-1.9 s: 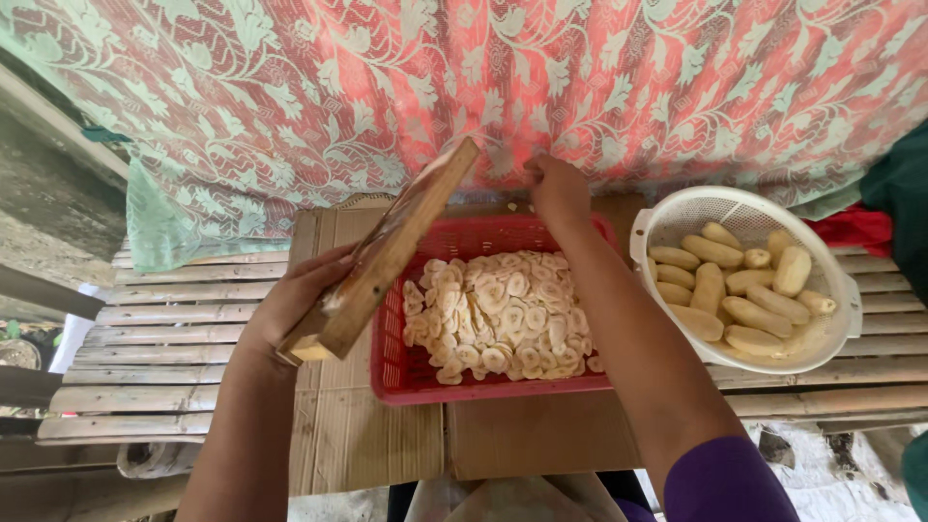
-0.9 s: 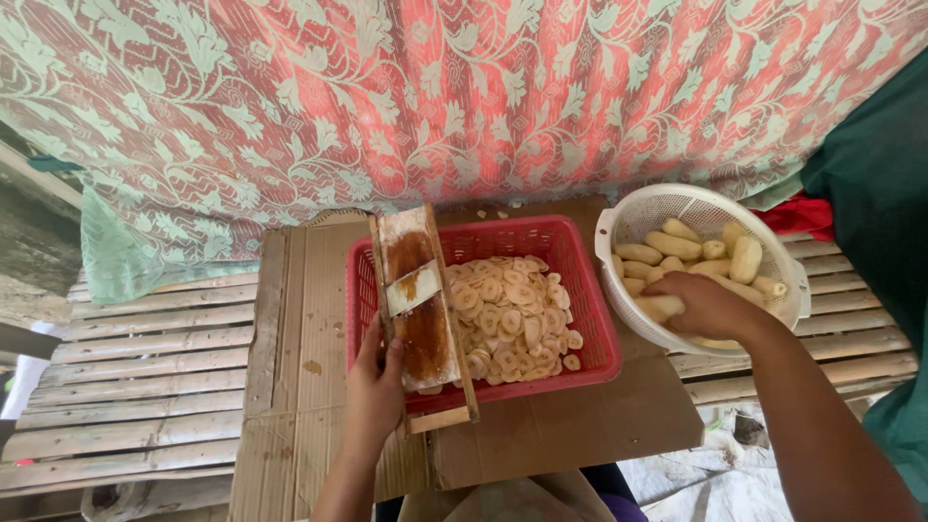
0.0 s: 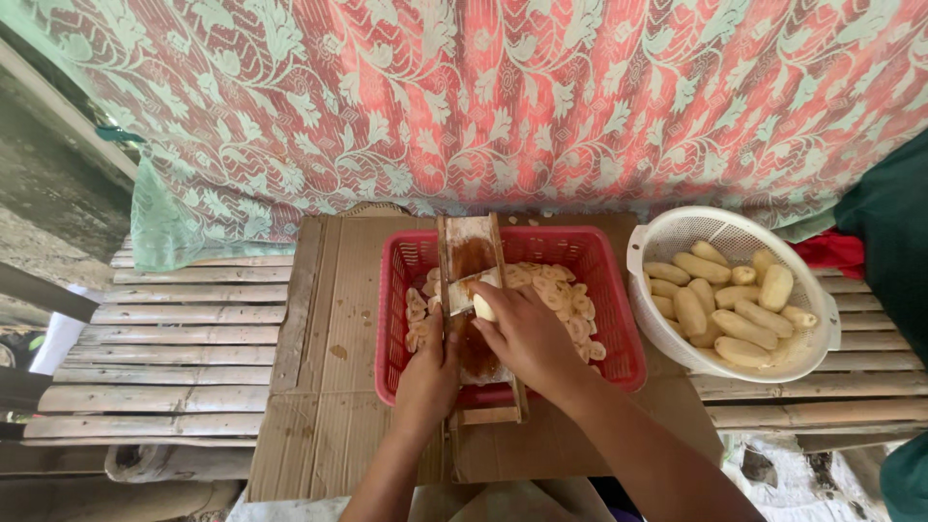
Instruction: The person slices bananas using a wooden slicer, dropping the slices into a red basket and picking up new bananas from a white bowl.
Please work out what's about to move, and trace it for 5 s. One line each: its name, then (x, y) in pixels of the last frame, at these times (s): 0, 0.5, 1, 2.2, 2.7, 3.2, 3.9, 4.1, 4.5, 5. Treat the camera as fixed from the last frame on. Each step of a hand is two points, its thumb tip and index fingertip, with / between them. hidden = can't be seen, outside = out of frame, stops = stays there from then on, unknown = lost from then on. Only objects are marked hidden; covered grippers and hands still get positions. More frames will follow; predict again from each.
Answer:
peeled banana: (484, 304) (463, 337) (464, 316) (486, 301) (488, 318) (489, 330) (475, 249) (484, 288) (475, 242) (473, 249)
left hand: (454, 334)/(433, 300) (447, 338)/(432, 303) (446, 338)/(434, 303) (467, 338)/(451, 300) stops
right hand: (478, 323)/(478, 283) (465, 364)/(451, 308) (457, 344)/(459, 289) (479, 324)/(482, 274) (483, 340)/(487, 290) (474, 356)/(479, 307) (465, 270)/(472, 226) (477, 309)/(483, 260) (464, 259)/(470, 214) (463, 266)/(470, 225)

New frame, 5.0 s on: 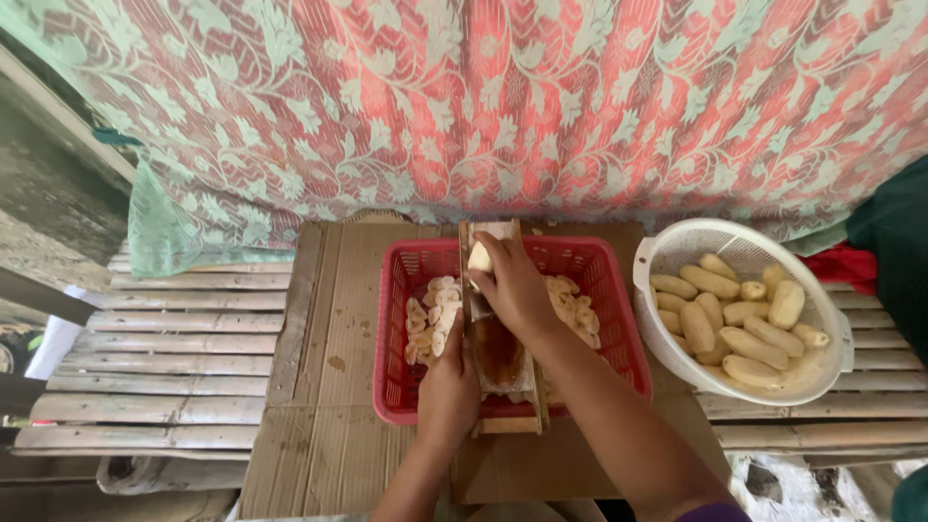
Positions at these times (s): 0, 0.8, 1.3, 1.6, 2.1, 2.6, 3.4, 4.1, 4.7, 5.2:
wooden slicer: (497, 323) (501, 318) (502, 326) (501, 327) (501, 319) (440, 291) (433, 293) (508, 320) stops
peeled banana: (480, 257) (495, 315) (490, 308) (488, 262) (489, 281) (442, 202) (429, 200) (494, 249) stops
left hand: (468, 340)/(458, 307) (471, 340)/(462, 309) (472, 340)/(462, 311) (471, 343)/(462, 309) (471, 343)/(461, 311) (411, 303)/(404, 266) (402, 311)/(397, 272) (475, 334)/(464, 300) stops
right hand: (469, 273)/(477, 232) (483, 339)/(496, 289) (477, 329)/(488, 287) (473, 275)/(487, 235) (478, 302)/(486, 259) (531, 329)/(533, 276) (540, 259)/(536, 245) (493, 257)/(492, 220) (488, 267)/(498, 232) (484, 263)/(494, 233)

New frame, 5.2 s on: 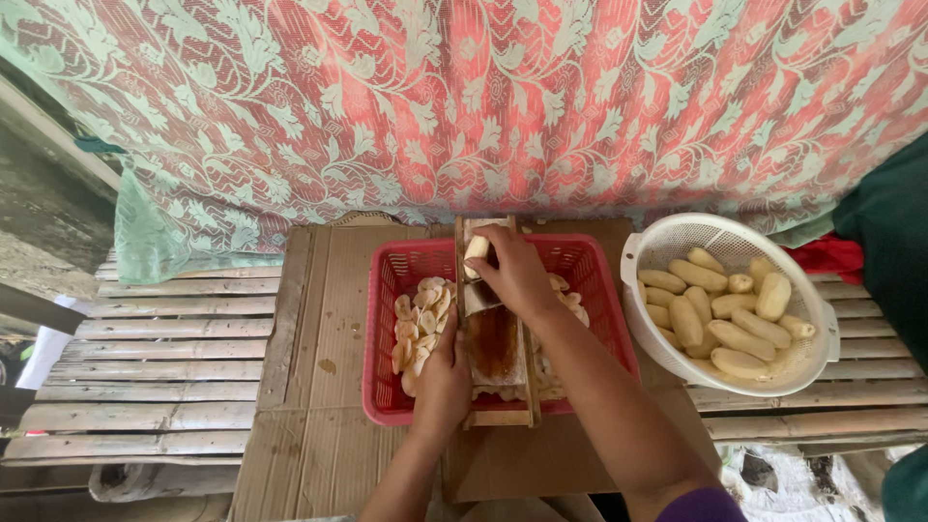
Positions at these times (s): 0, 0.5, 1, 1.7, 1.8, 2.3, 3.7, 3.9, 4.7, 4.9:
wooden slicer: (493, 319) (490, 322) (492, 318) (495, 321) (494, 320) (499, 351) (498, 318) stops
peeled banana: (476, 255) (473, 259) (482, 262) (486, 256) (486, 256) (493, 301) (504, 344) (525, 324) (514, 330) (505, 331)
oval banana slice: hidden hidden hidden hidden hidden hidden (493, 358) (493, 358) (412, 323) (391, 314)
left hand: (460, 333)/(451, 303) (458, 332)/(451, 304) (460, 337)/(451, 309) (482, 312)/(478, 293) (478, 308)/(477, 295) (474, 349)/(452, 320) (471, 334)/(457, 306) (476, 339)/(460, 305) (480, 379)/(487, 357) (425, 342)/(425, 330)
right hand: (468, 263)/(477, 232) (466, 266)/(473, 234) (480, 273)/(485, 241) (480, 265)/(491, 232) (480, 266)/(490, 233) (487, 309)/(497, 274) (500, 365)/(505, 325) (523, 333)/(531, 303) (510, 345)/(520, 307) (494, 344)/(517, 315)

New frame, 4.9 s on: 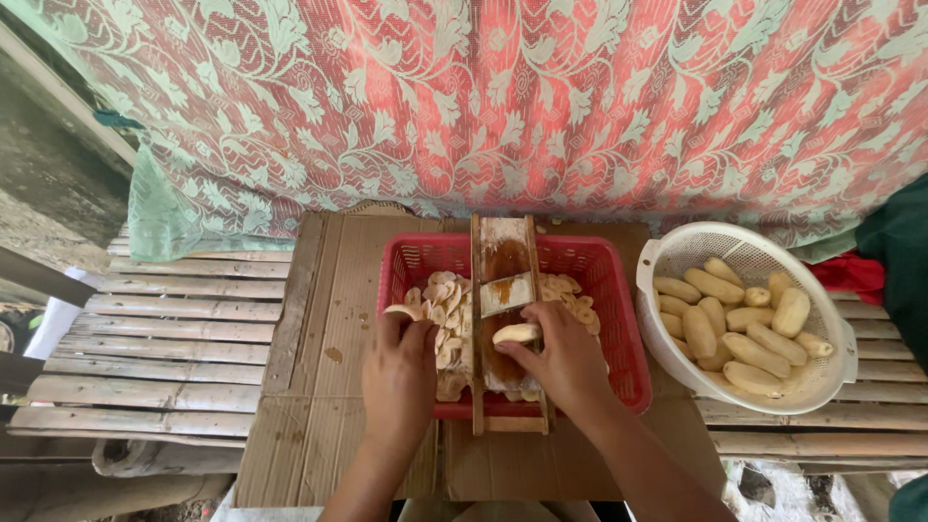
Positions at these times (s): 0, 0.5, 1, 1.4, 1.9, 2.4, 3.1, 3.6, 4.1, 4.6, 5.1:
peeled banana: (515, 335) (494, 341) (498, 357) (490, 303) (489, 288) (488, 271) (497, 352) (494, 349) (498, 335) (498, 307) (495, 291)
left hand: (434, 342)/(434, 330) (484, 368)/(464, 319) stops
right hand: (504, 347)/(528, 319) (501, 362)/(497, 332) (503, 374)/(497, 347) (495, 323)/(494, 298) (492, 300)/(492, 280) (490, 282)/(489, 264) (501, 369)/(498, 347) (504, 371)/(498, 345) (505, 356)/(504, 332) (503, 322)/(502, 304) (501, 304)/(501, 288)

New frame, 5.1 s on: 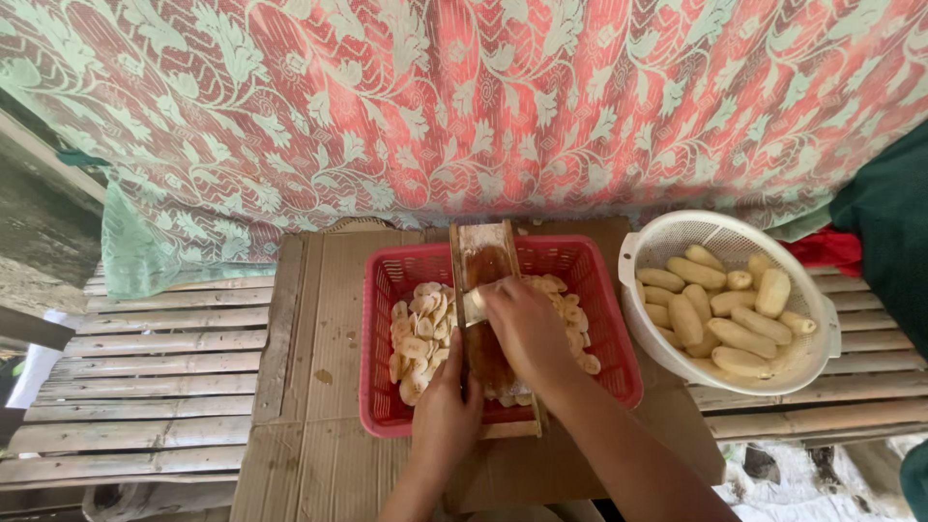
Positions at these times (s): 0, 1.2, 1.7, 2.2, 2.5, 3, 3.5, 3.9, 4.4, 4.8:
peeled banana: (478, 297) (486, 354) (482, 346) (472, 274) (489, 349) (468, 251) (486, 306) (481, 315) (531, 336) (526, 347)
left hand: (473, 374)/(452, 327) (475, 375)/(452, 326) (476, 374)/(451, 329) (472, 377)/(450, 329) (475, 379)/(454, 331) (474, 376)/(451, 331) (474, 367)/(454, 321) (472, 366)/(453, 321) (497, 346)/(479, 304) (497, 330)/(478, 310)
right hand: (485, 310)/(484, 293) (501, 371)/(486, 343) (499, 371)/(485, 343) (484, 275)/(472, 268) (498, 366)/(484, 340) (476, 257)/(467, 245) (487, 314)/(487, 300) (483, 328)/(481, 306) (539, 342)/(542, 320) (526, 357)/(531, 329)

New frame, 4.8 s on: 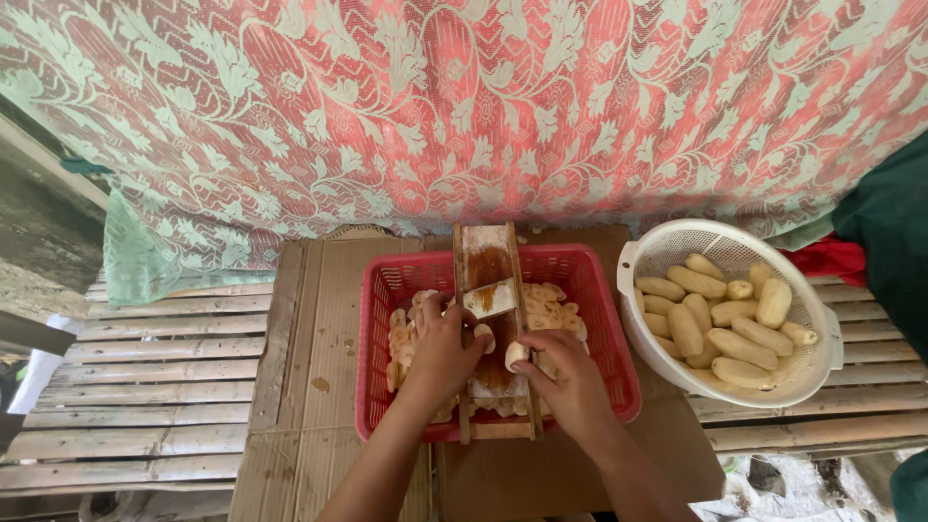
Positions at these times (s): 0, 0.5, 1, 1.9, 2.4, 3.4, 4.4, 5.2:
peeled banana: (516, 357) (515, 355) (512, 353) (512, 352) (478, 341) (476, 270) (480, 303) (480, 277)
small banana slice: (484, 338) (487, 346) (489, 356) (497, 384) (412, 324) hidden hidden hidden
left hand: (488, 339)/(470, 319) (484, 337)/(473, 326) (492, 356)/(476, 337) (486, 399)/(491, 362) (421, 351)/(418, 323) (464, 373)/(444, 335) stops
right hand: (516, 366)/(522, 338) (512, 366)/(514, 341) (513, 365)/(514, 341) (515, 366)/(513, 341) (479, 353)/(476, 326) (479, 286)/(477, 258) (480, 318)/(479, 289) (477, 299)/(477, 258)

